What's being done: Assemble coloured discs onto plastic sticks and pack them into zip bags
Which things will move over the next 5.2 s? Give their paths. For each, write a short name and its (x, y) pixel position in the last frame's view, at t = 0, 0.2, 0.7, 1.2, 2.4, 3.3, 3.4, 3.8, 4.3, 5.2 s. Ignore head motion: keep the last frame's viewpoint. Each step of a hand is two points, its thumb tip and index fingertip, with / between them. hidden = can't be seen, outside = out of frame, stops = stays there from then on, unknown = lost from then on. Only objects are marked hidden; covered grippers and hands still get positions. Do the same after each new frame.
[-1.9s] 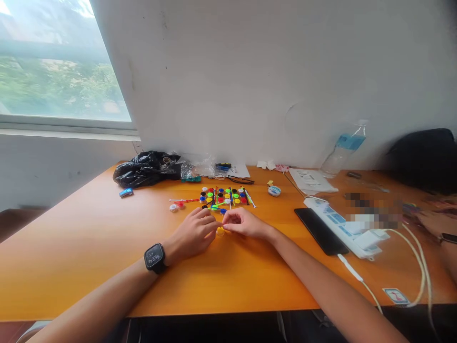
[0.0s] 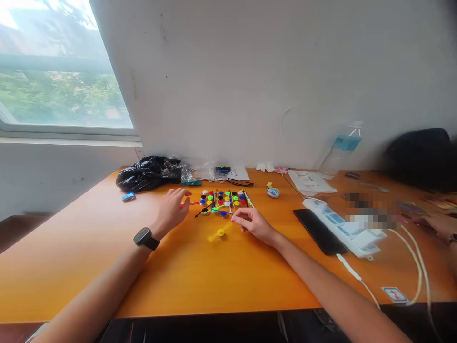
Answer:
yellow disc: (221, 232) (221, 232) (221, 232) (225, 224) hidden (224, 217) stops
yellow plastic stick: (221, 232) (221, 232) (221, 232) (223, 223) hidden (226, 217) stops
white disc: hidden hidden hidden hidden hidden (212, 243) (215, 240) (226, 238) (227, 238) (225, 236)
white plastic stick: hidden hidden hidden hidden hidden (236, 228) (236, 224) (228, 219) (223, 237) (223, 235)
red disc: hidden hidden hidden hidden (219, 238) (223, 243) (227, 242) (236, 244) stops
red plastic stick: (193, 203) (193, 203) (190, 201) (189, 203) hidden (241, 235) (241, 235) (241, 235) (241, 235) hidden
left hand: (188, 199)/(191, 198) (190, 203)/(186, 203) (190, 202)/(184, 207) (189, 202)/(182, 210) (232, 242)/(235, 226) (212, 248)/(218, 247) (219, 243)/(224, 244) (226, 232)/(213, 232) (231, 241)/(231, 240) (229, 240)/(224, 243)
right hand: (231, 218)/(234, 223) (233, 215)/(236, 221) (222, 244)/(213, 229) (230, 227)/(224, 231) (224, 233)/(223, 228) (243, 226)/(247, 226) (242, 223)/(247, 225) (235, 219)/(237, 222) (231, 234)/(233, 238) (229, 231)/(234, 235)

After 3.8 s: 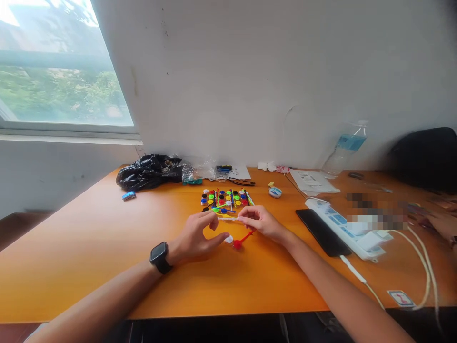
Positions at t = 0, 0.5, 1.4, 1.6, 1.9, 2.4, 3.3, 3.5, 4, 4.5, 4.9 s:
white disc: (228, 239) (229, 239) (226, 236) (226, 234) (226, 233) (224, 233) (227, 227) stops
white plastic stick: (230, 219) (224, 237) (225, 235) (227, 231) (228, 230) (228, 232) (227, 225) stops
red disc: (237, 244) (237, 244) (237, 244) (237, 244) (237, 244) (237, 244) (229, 239) stops
red plastic stick: (246, 236) (246, 236) hidden hidden hidden (252, 236) (246, 232) (242, 227) (230, 229) (229, 237) (228, 237)
left hand: (228, 232)/(214, 232) (233, 242)/(232, 240) (230, 241)/(225, 243) (231, 241)/(228, 234) (226, 234)/(228, 232) (224, 236)/(226, 236) (230, 242)/(234, 242) (231, 241)/(235, 235) (226, 230)/(226, 233) (230, 240)/(233, 240) (231, 240)/(232, 242)
right hand: (237, 220)/(239, 222) (233, 234)/(234, 238) (231, 231)/(235, 235) (231, 227)/(232, 230) (233, 228)/(236, 230) (250, 226)/(246, 228) (253, 230)/(252, 231) (247, 228)/(249, 229) (233, 236)/(233, 231) (233, 234)/(236, 237) (233, 234)/(237, 236)

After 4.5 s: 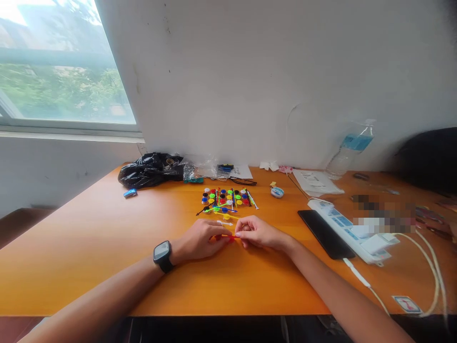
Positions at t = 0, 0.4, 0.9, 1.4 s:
left hand: (230, 239)/(233, 239) (231, 239)/(233, 242) (233, 244)/(227, 247) (231, 241)/(232, 235)

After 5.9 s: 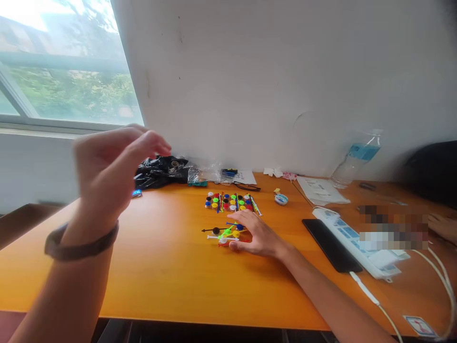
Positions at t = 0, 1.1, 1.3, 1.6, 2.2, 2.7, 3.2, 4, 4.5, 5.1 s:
clear zip bag: hidden (205, 148) (218, 166) (229, 168) (227, 151) (226, 164) (220, 185) (221, 186) (230, 196) (217, 185)
left hand: (166, 137)/(175, 143) (202, 143)/(199, 130) (213, 154)/(212, 151) (208, 163)/(202, 164) (201, 144)/(196, 147) (206, 162)/(201, 163) (213, 188)/(234, 175) (223, 201)/(230, 194) (235, 223)/(246, 207) (212, 207)/(224, 190)
right hand: (230, 246)/(227, 218) (234, 162)/(238, 142) (231, 172)/(229, 166) (255, 160)/(255, 160) (252, 158)/(256, 155) (247, 168)/(245, 159) (231, 192)/(231, 192) (228, 194)/(227, 188) (242, 237)/(216, 205) (244, 209)/(231, 205)

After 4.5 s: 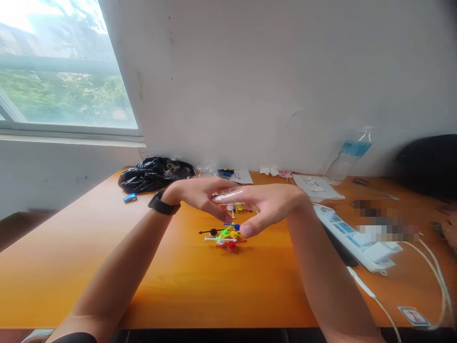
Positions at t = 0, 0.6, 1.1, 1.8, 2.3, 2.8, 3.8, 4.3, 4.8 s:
blue stick with disc: (236, 227) (236, 227) (237, 227) (237, 213) (236, 161) (215, 187) hidden hidden hidden
black stick with disc: (214, 232) (214, 232) (214, 232) (214, 232) (214, 232) (214, 232) (213, 231) (227, 192) (232, 175)
clear zip bag: (225, 196) (213, 186) (209, 179) (208, 176) (212, 181) (215, 179) (201, 179) (200, 179) (216, 188)
left hand: (231, 224)/(241, 207) (208, 208)/(220, 191) (200, 203)/(210, 177) (202, 197)/(210, 180) (209, 198)/(220, 180) (217, 196)/(226, 180) (200, 192)/(208, 182) (202, 190)/(211, 178) (222, 202)/(225, 192)
right hand: (238, 238)/(211, 206) (240, 210)/(227, 205) (229, 230)/(226, 222) (231, 211)/(226, 208) (250, 159)/(251, 156) (232, 172)/(225, 173) (221, 232)/(223, 227) (235, 187)/(234, 188) (241, 171)/(237, 170)

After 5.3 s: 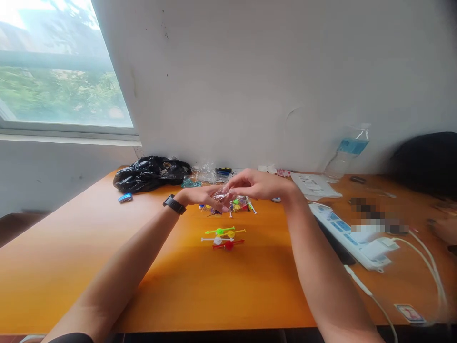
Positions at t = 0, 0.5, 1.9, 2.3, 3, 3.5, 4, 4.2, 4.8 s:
blue stick with disc: (202, 206) (212, 211) (199, 213) (201, 219) (204, 225) (205, 227) (206, 225) (205, 224) (202, 223)
black stick with disc: (218, 198) (216, 210) (204, 211) (207, 218) (210, 223) (212, 226) (211, 225) (211, 223) (209, 220)
green stick with disc: (219, 231) (219, 231) (219, 230) (226, 181) (228, 177) (228, 182) (222, 190) (224, 190) (221, 197)
clear zip bag: (216, 198) (216, 197) (205, 199) (210, 209) (215, 216) (218, 219) (216, 216) (214, 210) (209, 207)
left hand: (228, 213)/(229, 205) (209, 200)/(231, 196) (218, 214)/(217, 207) (221, 221)/(220, 211) (225, 230)/(223, 218) (228, 234)/(226, 220) (228, 232)/(224, 214) (227, 231)/(224, 212) (226, 227)/(219, 210)
right hand: (232, 194)/(225, 198) (237, 181)/(235, 181) (225, 234)/(227, 227) (231, 181)/(234, 183) (233, 168)/(234, 167) (227, 166)/(227, 166) (219, 176)/(221, 175) (222, 176)/(224, 177) (223, 183)/(222, 187)

